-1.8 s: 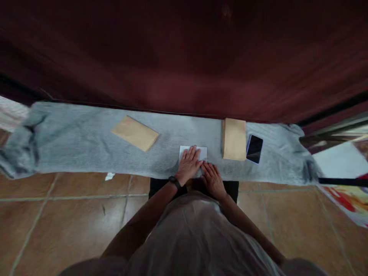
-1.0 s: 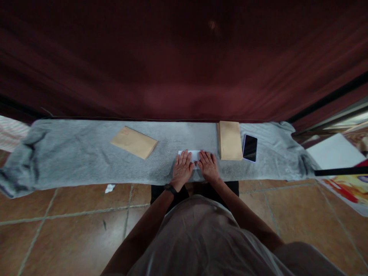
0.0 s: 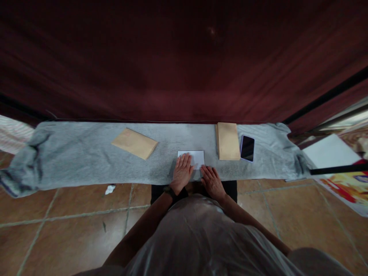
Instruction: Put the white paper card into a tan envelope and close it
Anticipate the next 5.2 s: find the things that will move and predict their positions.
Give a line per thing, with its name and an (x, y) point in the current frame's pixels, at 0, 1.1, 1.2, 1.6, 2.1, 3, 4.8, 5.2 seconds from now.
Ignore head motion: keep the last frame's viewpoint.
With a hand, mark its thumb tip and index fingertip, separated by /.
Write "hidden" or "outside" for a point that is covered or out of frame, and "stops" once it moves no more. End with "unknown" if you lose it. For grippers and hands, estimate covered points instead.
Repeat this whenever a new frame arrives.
left hand: (193, 167)/(192, 157) (193, 179)/(193, 167) (193, 179)/(193, 167) (194, 177)/(192, 165) (196, 167)/(196, 157) (191, 166)/(189, 155) (181, 160)/(178, 154) (180, 159)/(181, 162)
right hand: (202, 180)/(200, 169) (202, 177)/(200, 167) (199, 175)/(197, 165) (198, 176)/(196, 165) (198, 176)/(196, 166) (198, 176)/(197, 166) (198, 168)/(199, 157) (199, 169)/(200, 159)

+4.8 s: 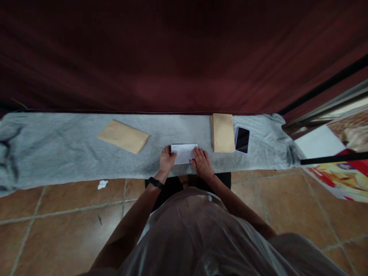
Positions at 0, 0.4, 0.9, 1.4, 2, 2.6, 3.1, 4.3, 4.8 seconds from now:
left hand: (175, 154)/(172, 148) (174, 153)/(174, 155) (174, 152)/(173, 154) (176, 150)/(179, 151) (173, 154)/(176, 148) (192, 166)/(191, 154) (189, 167)/(190, 155) (181, 163)/(180, 152) (133, 147)/(118, 143)
right hand: (192, 161)/(193, 151) (193, 163)/(194, 152) (191, 168)/(190, 156) (193, 157)/(189, 153) (198, 155)/(198, 154) (197, 158)/(197, 159) (186, 162)/(183, 153) (186, 160)/(186, 151) (186, 161)/(186, 151)

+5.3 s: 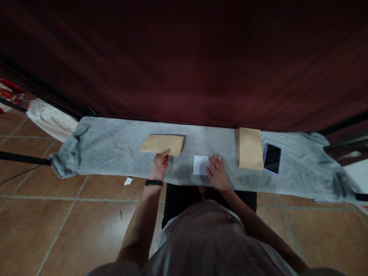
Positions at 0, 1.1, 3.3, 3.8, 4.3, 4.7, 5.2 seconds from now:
tan paper envelope: (163, 145) (200, 156) (212, 196) (212, 191) (203, 182) (182, 170) (179, 169)
left hand: (174, 150)/(171, 154) (208, 175)/(207, 177) (212, 203)/(225, 196) (212, 201)/(229, 198) (201, 190)/(215, 178) (185, 180)/(185, 160) (181, 180)/(182, 160)
right hand: (207, 168)/(208, 159) (215, 163)/(212, 161) unknown

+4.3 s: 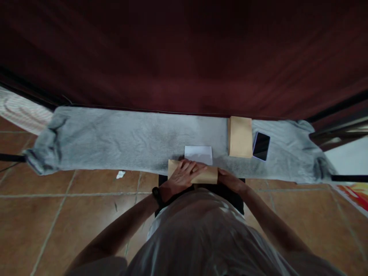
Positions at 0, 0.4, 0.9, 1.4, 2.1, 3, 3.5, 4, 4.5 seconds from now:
tan paper envelope: (193, 172) (171, 162) (168, 161) (163, 163) (166, 162) (167, 162) (167, 162) (178, 162) (181, 163)
left hand: (192, 180)/(205, 167) (176, 171)/(175, 151) (172, 171)/(171, 151) (168, 171)/(167, 152) (169, 173)/(167, 151) (171, 170)/(170, 151) (172, 171)/(172, 151) (180, 174)/(183, 153) (185, 174)/(188, 154)

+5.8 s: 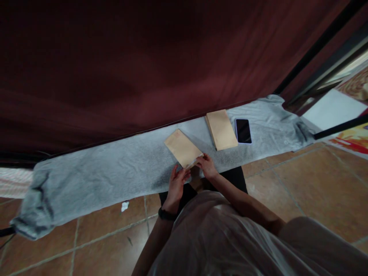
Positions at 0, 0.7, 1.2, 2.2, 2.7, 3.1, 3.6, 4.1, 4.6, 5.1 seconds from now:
left hand: (183, 169)/(178, 163) (186, 168)/(174, 160) (184, 169)/(176, 160) (184, 163)/(186, 156) (186, 140)/(184, 132) (189, 150)/(188, 141) (194, 165)/(193, 154) (196, 178)/(195, 164) stops
right hand: (196, 158)/(199, 157) (194, 163)/(196, 162) (195, 166)/(190, 159) (192, 165)/(189, 161) (192, 165)/(188, 161) (193, 165)/(188, 161) (198, 162)/(193, 161) (196, 161)/(192, 159) (185, 149)/(181, 142) (190, 157)/(184, 150)

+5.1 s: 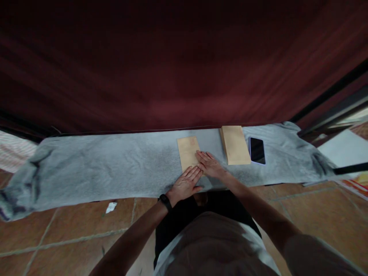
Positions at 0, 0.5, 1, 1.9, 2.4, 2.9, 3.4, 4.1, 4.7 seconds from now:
left hand: (203, 189)/(203, 173) (201, 180)/(203, 170) (199, 153)/(198, 145) (193, 180)/(195, 173) (191, 177)/(193, 173) (189, 179)/(194, 174) (189, 183)/(192, 175) (198, 186)/(198, 172) (198, 187)/(198, 174)
right hand: (199, 165)/(195, 156) (206, 183)/(202, 172) (206, 182)/(200, 173) (204, 180)/(200, 174) (203, 173)/(201, 172) (194, 184)/(190, 176) (202, 183)/(199, 174) (204, 182)/(200, 173) (196, 168)/(192, 159)

